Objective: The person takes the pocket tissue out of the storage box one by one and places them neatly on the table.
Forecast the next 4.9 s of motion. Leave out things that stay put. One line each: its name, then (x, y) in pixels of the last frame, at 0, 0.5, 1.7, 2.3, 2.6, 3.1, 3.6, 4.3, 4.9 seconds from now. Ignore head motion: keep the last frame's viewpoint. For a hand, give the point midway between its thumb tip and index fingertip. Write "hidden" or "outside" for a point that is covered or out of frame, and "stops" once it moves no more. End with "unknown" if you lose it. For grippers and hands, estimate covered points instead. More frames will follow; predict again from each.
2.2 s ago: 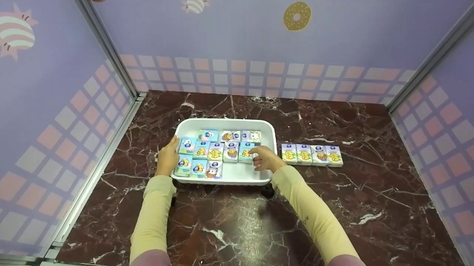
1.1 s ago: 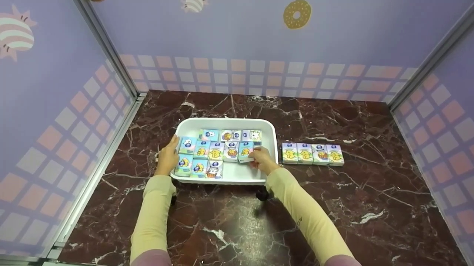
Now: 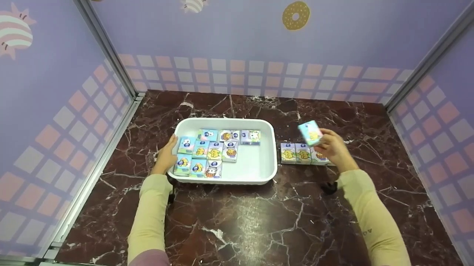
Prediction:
blue tissue pack with yellow ducks: (311, 133) (346, 144) (348, 157) stops
right hand: (316, 133) (351, 144) (351, 159) (359, 148) (346, 138) (301, 131) (262, 139) (232, 154) (221, 159)

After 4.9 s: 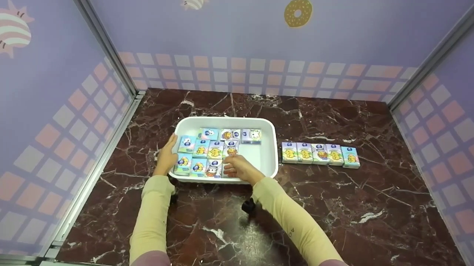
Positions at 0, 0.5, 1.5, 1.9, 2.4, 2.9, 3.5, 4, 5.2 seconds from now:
purple tissue pack with white cat: (214, 168) (214, 169) (213, 168) (218, 167) (221, 152) (245, 132) (286, 131) (288, 159) (291, 171)
right hand: (221, 159) (219, 159) (215, 164) (220, 159) (226, 146) (250, 126) (290, 126) (292, 153) (298, 166)

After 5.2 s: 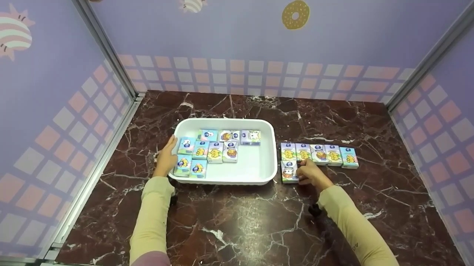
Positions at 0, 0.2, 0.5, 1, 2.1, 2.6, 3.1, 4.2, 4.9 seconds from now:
purple tissue pack with brown cartoon: (230, 152) (230, 152) (230, 152) (230, 152) (230, 152) (230, 152) (230, 151) (244, 144) (266, 142)
right hand: (297, 167) (297, 165) (288, 155) (258, 146) (236, 147) (234, 148) (235, 146) (249, 140) (270, 140)

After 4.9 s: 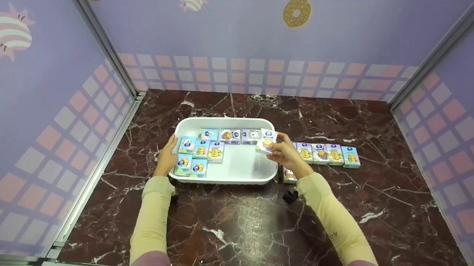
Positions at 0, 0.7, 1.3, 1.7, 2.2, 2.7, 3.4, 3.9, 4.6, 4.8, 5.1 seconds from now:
purple tissue pack with brown cartoon: (267, 141) (295, 152) (307, 168) stops
right hand: (270, 139) (299, 149) (312, 162) (312, 165) (311, 165) (304, 153) (260, 147) (225, 157) (207, 160) stops

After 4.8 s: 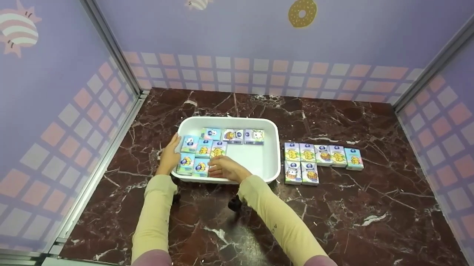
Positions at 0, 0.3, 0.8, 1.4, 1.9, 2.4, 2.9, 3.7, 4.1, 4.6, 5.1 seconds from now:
blue tissue pack with yellow cartoon: (201, 167) (201, 167) (198, 168) (201, 167) (212, 166) (224, 161) (247, 159) (306, 162) (321, 166) (327, 171) (326, 174)
right hand: (206, 160) (206, 160) (207, 156) (201, 162) (212, 160) (227, 154) (250, 150) (306, 154) (322, 159) (330, 164) (330, 167)

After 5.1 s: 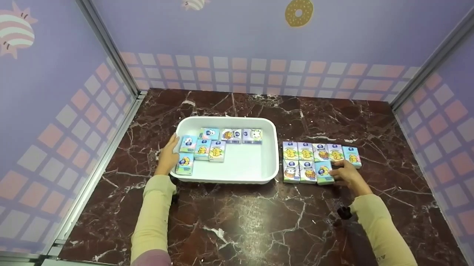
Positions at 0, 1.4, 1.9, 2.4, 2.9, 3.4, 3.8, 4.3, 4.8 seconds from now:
blue tissue pack with white cartoon: (188, 143) (188, 143) (188, 143) (188, 143) (188, 143) (191, 143) (194, 142) (196, 141) (202, 140)
blue tissue pack with yellow cartoon: (184, 163) (184, 163) (184, 163) (184, 163) (184, 163) (189, 168) (194, 167) (197, 166) (207, 167)
blue tissue pack with yellow ducks: (202, 149) (202, 149) (202, 149) (202, 149) (202, 149) (205, 150) (210, 151) (212, 150) (219, 149)
purple tissue pack with yellow ducks: (217, 151) (217, 151) (217, 151) (217, 151) (217, 151) (219, 151) (225, 151) (227, 151) (234, 151)
blue tissue pack with white cartoon: (210, 134) (210, 134) (210, 134) (210, 134) (210, 134) (210, 134) (213, 134) (215, 134) (221, 133)
left hand: (175, 143) (175, 143) (175, 143) (183, 145) (189, 144) (192, 144) (198, 145) (202, 143) (212, 144)
right hand: (328, 165) (286, 153) (273, 153) stops

